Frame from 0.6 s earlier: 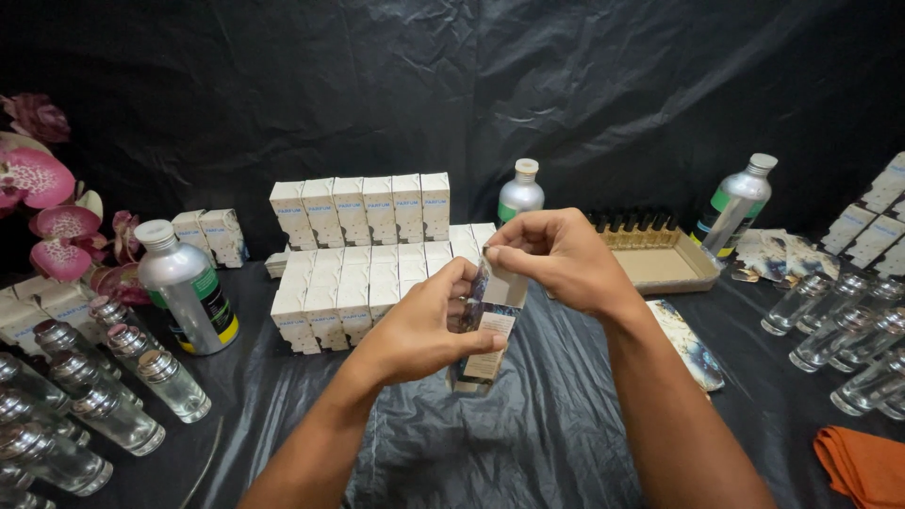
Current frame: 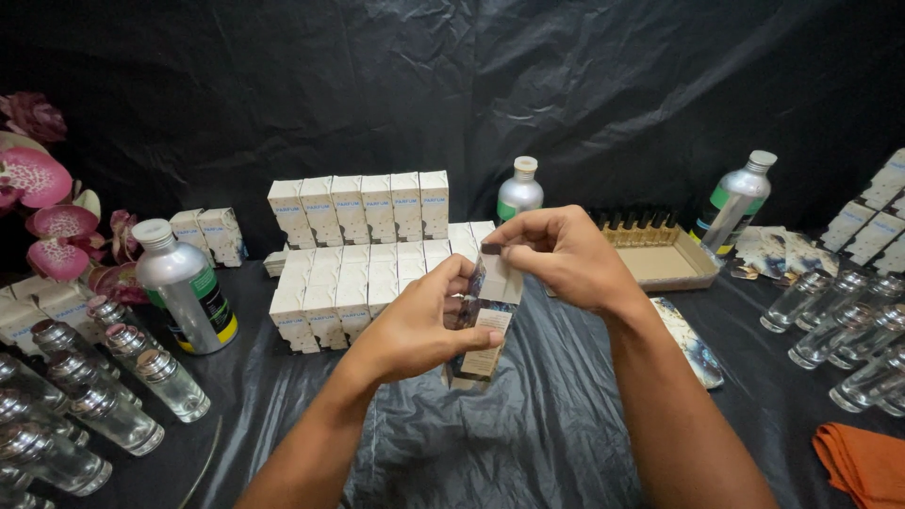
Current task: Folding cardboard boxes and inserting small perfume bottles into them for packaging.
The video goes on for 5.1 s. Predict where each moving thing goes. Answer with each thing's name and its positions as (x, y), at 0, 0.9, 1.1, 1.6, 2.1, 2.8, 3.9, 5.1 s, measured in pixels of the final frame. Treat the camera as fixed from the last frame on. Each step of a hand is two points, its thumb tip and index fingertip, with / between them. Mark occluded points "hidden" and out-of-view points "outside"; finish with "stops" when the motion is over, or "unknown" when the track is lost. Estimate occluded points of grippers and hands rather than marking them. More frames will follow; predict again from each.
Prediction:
small white and blue perfume carton: (485, 320) (483, 303) (475, 282) (476, 287) (472, 294) (471, 297) (543, 326) (559, 323)
left hand: (494, 341)/(484, 293) (492, 338)/(484, 271) (487, 309)/(449, 221) (491, 303)/(483, 244) (483, 299)/(460, 244) (485, 298)/(467, 243) (545, 355)/(533, 311) (555, 346)/(551, 313)
right hand: (499, 251)/(483, 244) (505, 231)/(502, 209) (512, 218)/(509, 210) (508, 229)/(497, 209) (488, 245)/(479, 226) (484, 263)/(482, 250) (550, 225)/(540, 208) (544, 240)/(542, 231)

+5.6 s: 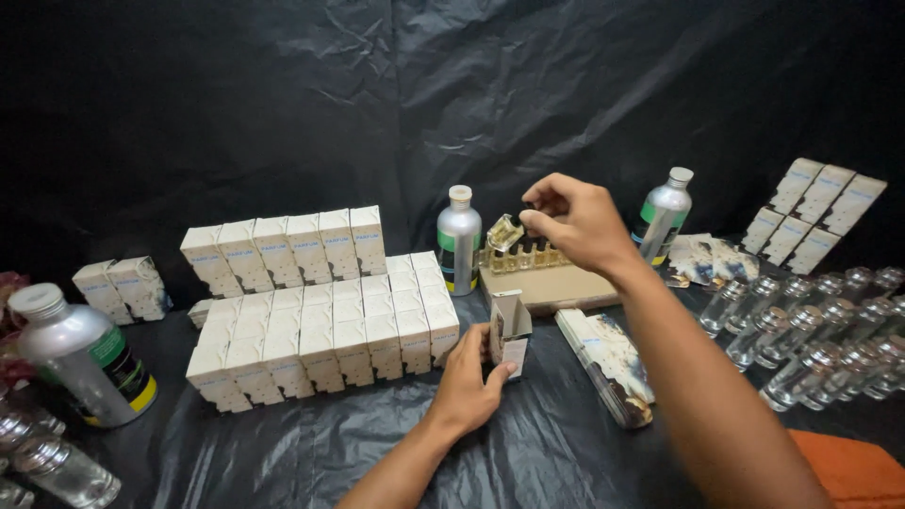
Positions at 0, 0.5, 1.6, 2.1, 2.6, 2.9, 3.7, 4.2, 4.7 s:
small white and blue perfume carton: (511, 339) (469, 358) (431, 382) (425, 380) (424, 391) (422, 386) (428, 388) (429, 389) (438, 254)
small black-capped perfume bottle: (506, 232) (476, 323) hidden hidden hidden hidden hidden hidden hidden
left hand: (511, 360)/(503, 332) (473, 377)/(462, 349) (435, 400)/(423, 376) (431, 394)/(400, 342) (427, 392)/(427, 364) (426, 391)/(425, 363) (404, 377)/(412, 359) (426, 394)/(419, 338) (388, 271)/(396, 239)
right hand: (524, 216)/(527, 206) (495, 307)/(501, 300) (433, 369)/(436, 369) (451, 380)/(444, 347) (444, 370)/(439, 356) (433, 340)/(424, 339) (436, 376)/(418, 370) (437, 393)/(424, 368) (456, 260)/(447, 220)

